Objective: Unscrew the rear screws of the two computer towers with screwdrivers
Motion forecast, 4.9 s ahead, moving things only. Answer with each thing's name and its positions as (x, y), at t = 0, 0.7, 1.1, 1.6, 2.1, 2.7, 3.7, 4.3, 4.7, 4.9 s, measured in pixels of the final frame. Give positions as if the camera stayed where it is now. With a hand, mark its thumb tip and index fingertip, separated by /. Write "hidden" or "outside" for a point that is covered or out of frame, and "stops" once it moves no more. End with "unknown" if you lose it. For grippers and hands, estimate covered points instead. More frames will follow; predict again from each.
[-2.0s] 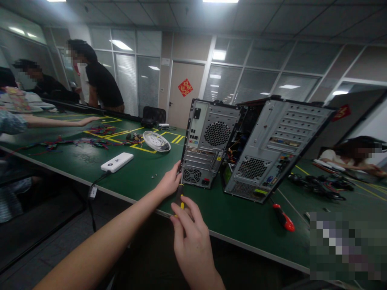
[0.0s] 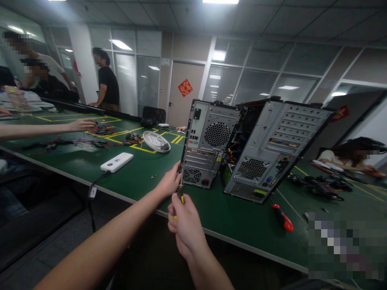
right hand: (172, 191)/(174, 198) (176, 192)/(177, 200) (178, 193)/(178, 198) (181, 193)/(176, 194) (182, 191)/(181, 196) (180, 192)/(181, 197) (179, 190)/(181, 197) (179, 185)/(181, 192) (183, 187)/(182, 190) (182, 187)/(183, 193)

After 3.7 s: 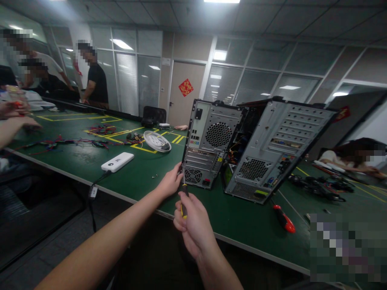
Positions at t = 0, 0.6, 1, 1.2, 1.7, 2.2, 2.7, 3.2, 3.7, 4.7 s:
right hand: (180, 190)/(182, 197) (180, 185)/(182, 192) (184, 187)/(183, 190) (183, 188)/(184, 194) (180, 181)/(182, 194) (179, 181)/(182, 192) (182, 187)/(183, 191) stops

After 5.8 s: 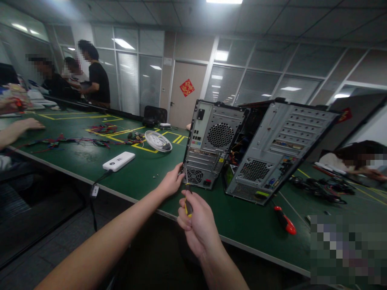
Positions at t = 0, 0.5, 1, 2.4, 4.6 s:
yellow and black screwdriver: (188, 203) (187, 202) (185, 201) (146, 237) hidden
left hand: (183, 174)/(185, 163) (183, 174)/(185, 163) (183, 174)/(185, 164) (156, 157)/(155, 154) (185, 197)/(183, 195)
right hand: (185, 190)/(186, 195) (184, 190)/(185, 194) (182, 187)/(184, 191) (128, 252)/(135, 248) unknown

